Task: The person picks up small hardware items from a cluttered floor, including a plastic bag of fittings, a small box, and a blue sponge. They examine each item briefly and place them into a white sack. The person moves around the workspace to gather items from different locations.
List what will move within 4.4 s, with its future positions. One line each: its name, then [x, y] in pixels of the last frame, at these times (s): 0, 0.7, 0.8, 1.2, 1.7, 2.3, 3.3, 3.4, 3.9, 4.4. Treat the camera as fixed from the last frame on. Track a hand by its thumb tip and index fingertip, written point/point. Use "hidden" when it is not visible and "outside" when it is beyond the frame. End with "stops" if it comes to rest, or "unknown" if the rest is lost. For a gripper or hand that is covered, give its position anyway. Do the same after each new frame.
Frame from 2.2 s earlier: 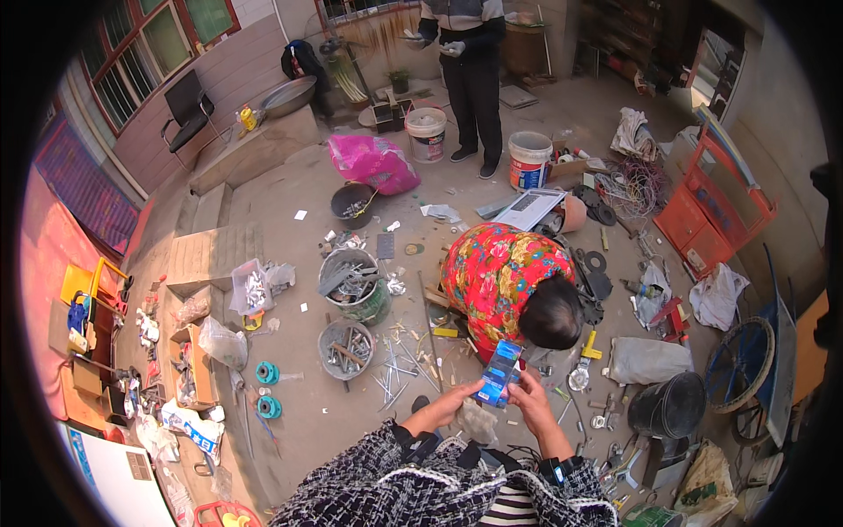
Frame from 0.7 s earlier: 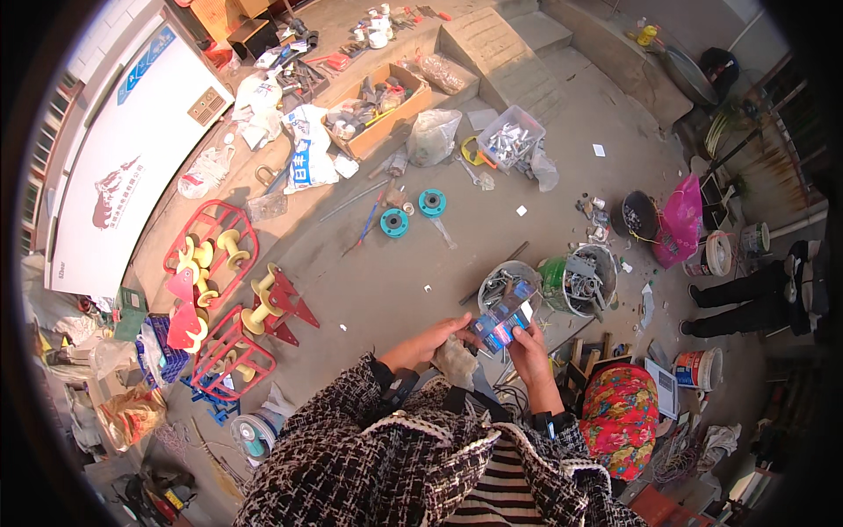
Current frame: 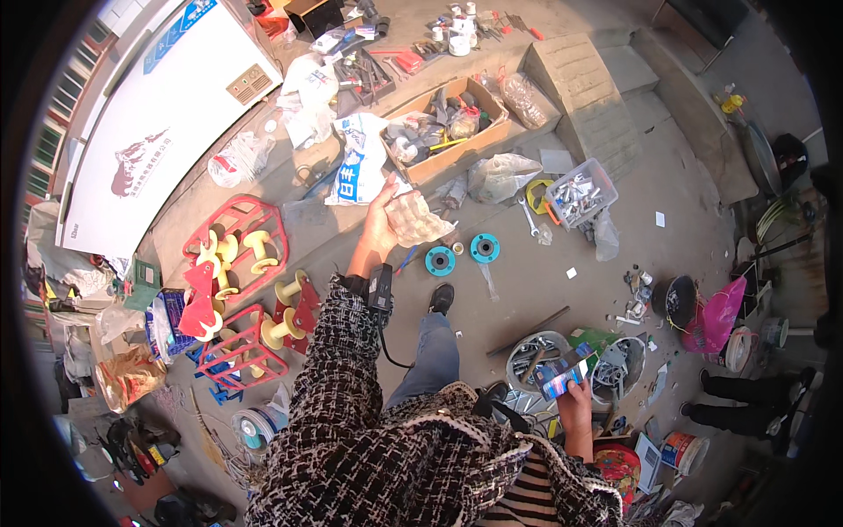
small blue printed box: [565, 373] [570, 302] [569, 296] [556, 399] [580, 420] [592, 456] [589, 462] [589, 461] [588, 458] [595, 445]
clear plastic bag of white fittings: [415, 219] [477, 275] [480, 285] [490, 388] [506, 415] [520, 450] [514, 460] [513, 459] [511, 454] [509, 436]
left hand: [394, 184]/[400, 178] [487, 231]/[501, 239] [506, 258]/[518, 268] [540, 363]/[544, 371] [562, 412]/[567, 404] [577, 453]/[578, 443] [574, 458]/[574, 456] [573, 457]/[573, 455] [573, 449]/[572, 447] [592, 418]/[578, 442]
right hand: [572, 383]/[571, 362] [574, 310]/[582, 290] [578, 321]/[589, 300] [559, 416]/[575, 393] [575, 437]/[595, 416] [581, 477]/[602, 457] [578, 482]/[602, 464] [577, 482]/[602, 463] [577, 481]/[604, 463] [580, 481]/[610, 462]

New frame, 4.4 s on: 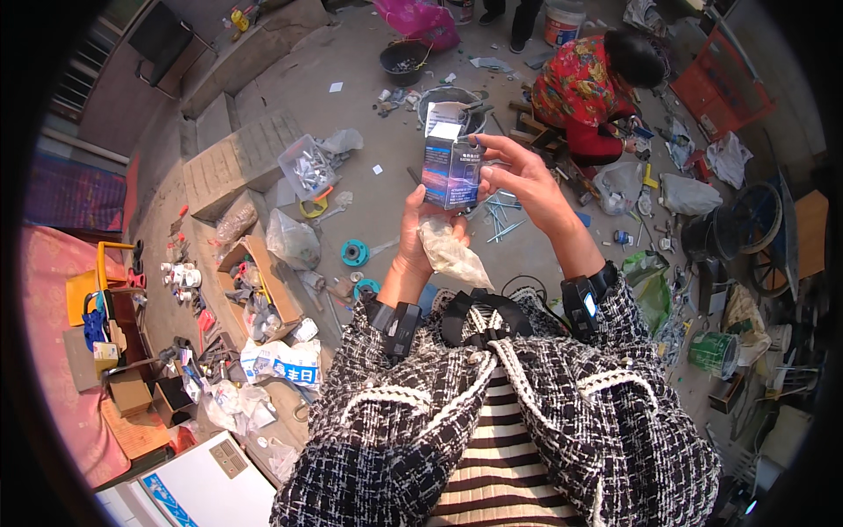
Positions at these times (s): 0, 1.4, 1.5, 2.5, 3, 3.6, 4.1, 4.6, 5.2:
small blue printed box: [450, 166] [441, 174] [441, 175] [436, 226] [345, 271] [265, 332] hidden hidden hidden
clear plastic bag of white fittings: [452, 254] [433, 263] [433, 263] [444, 298] [372, 353] [349, 408] [321, 384] [292, 327] [344, 312]
left hand: [415, 181]/[467, 177] [403, 190]/[460, 183] [403, 190]/[460, 183] [395, 242]/[448, 240] [338, 351]/[352, 335] [335, 416]/[334, 406] [309, 391]/[309, 380] [275, 329]/[285, 314] [345, 326]/[336, 303]
right hand: [486, 171]/[474, 140] [476, 180]/[462, 151] [476, 179]/[462, 150] [461, 227]/[463, 222] [361, 267]/[358, 262] [273, 330]/[268, 327] [292, 351]/[295, 347] [295, 314]/[293, 305] [349, 301]/[349, 297]

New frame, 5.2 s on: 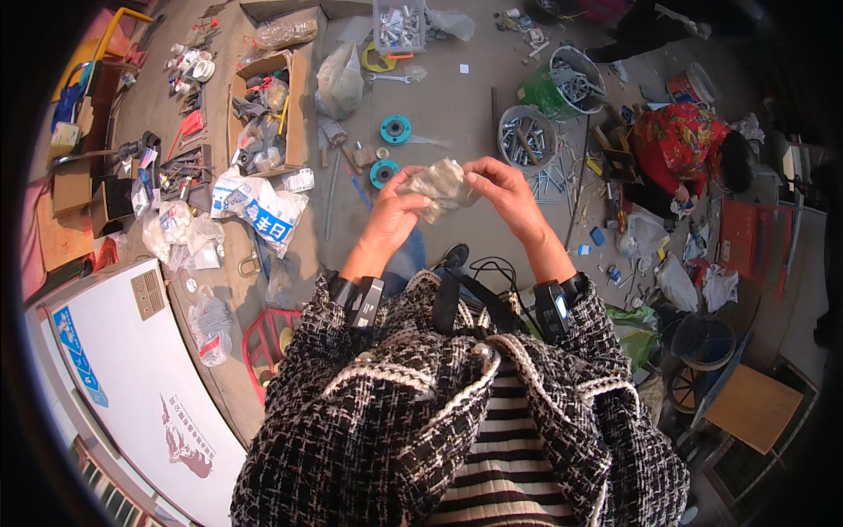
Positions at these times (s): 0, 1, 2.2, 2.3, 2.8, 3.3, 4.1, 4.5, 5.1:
clear plastic bag of white fittings: [440, 187] [533, 238] [534, 231] [535, 235] [537, 237] [538, 239] [541, 244] [512, 271] [365, 224]
left hand: [426, 202]/[425, 169] [490, 214]/[484, 205] [499, 203]/[497, 178] [499, 203]/[497, 178] [500, 205]/[498, 183] [499, 207]/[498, 183] [504, 218]/[501, 195] [506, 254]/[503, 219] [380, 215]/[379, 200]
right hand: [468, 181]/[462, 174] [528, 243]/[534, 236] [524, 237]/[532, 190] [525, 239]/[534, 189] [536, 230]/[542, 181] [541, 231]/[543, 183] [537, 231]/[537, 183] [535, 253]/[534, 212] [489, 225]/[483, 206]

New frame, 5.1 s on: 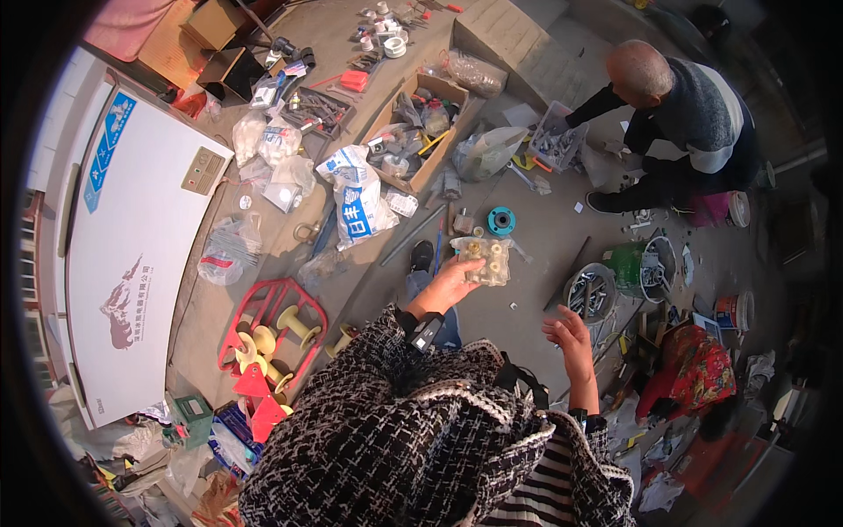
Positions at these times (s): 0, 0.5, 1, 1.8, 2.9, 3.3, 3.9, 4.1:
clear plastic bag of white fittings: [482, 261] [380, 97] [360, 43] [360, 43] hidden hidden hidden hidden
left hand: [481, 262]/[483, 250] [386, 134]/[385, 118] [374, 91]/[375, 93] [391, 194]/[389, 194] [555, 243]/[553, 245] [601, 273]/[598, 275] [587, 328]/[585, 329] [587, 332]/[585, 333]
right hand: [557, 324]/[558, 308] [518, 308]/[517, 303] [510, 269]/[512, 264] [490, 327]/[492, 321] [429, 395]/[430, 393] [463, 397]/[466, 393] [462, 443]/[464, 439] [453, 438]/[454, 436]

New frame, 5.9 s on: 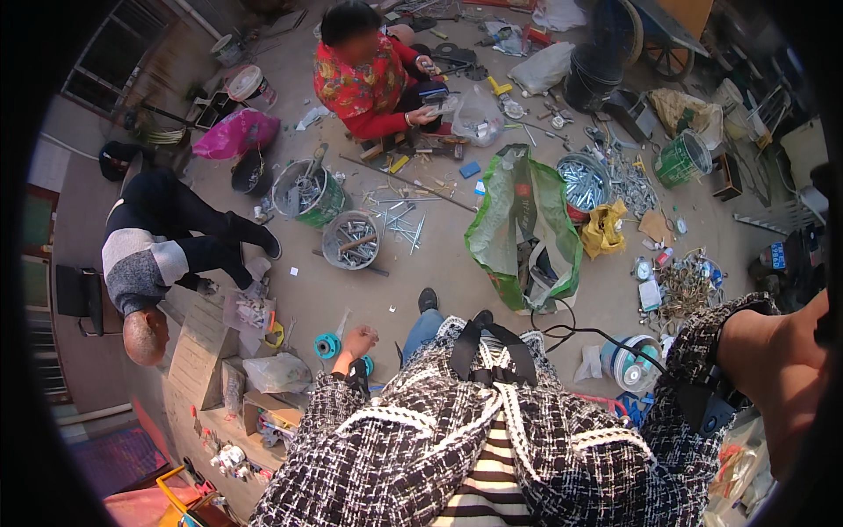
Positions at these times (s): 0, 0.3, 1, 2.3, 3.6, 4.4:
flat blue rectangular sponge: hidden [435, 135] [435, 135] [457, 235] [433, 225] [433, 212]
clear plastic bag of metal parts: hidden [433, 153] [433, 153] [424, 199] [401, 180] [413, 185]
left hand: [376, 334]/[377, 334] [376, 339]/[377, 338] [387, 223]/[383, 222] [417, 213]/[423, 208] [408, 201]/[412, 203] [425, 190]/[428, 193]

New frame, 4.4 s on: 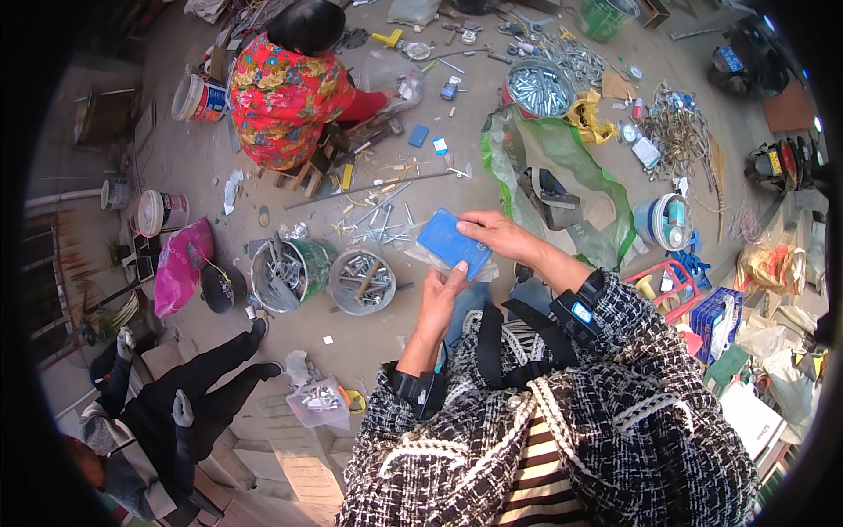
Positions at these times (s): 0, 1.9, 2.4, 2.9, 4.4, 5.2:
flat blue rectangular sponge: [453, 244] [456, 241] [459, 236] [485, 248] [478, 232] [468, 240]
clear plastic bag of metal parts: [441, 261] [451, 260] [456, 252] [471, 275] [466, 265] [460, 274]
right hand: [460, 226]/[455, 230] [466, 226]/[461, 225] [471, 219]/[464, 221] [488, 230]/[473, 237] [498, 246]/[487, 232] [486, 275]/[475, 232]

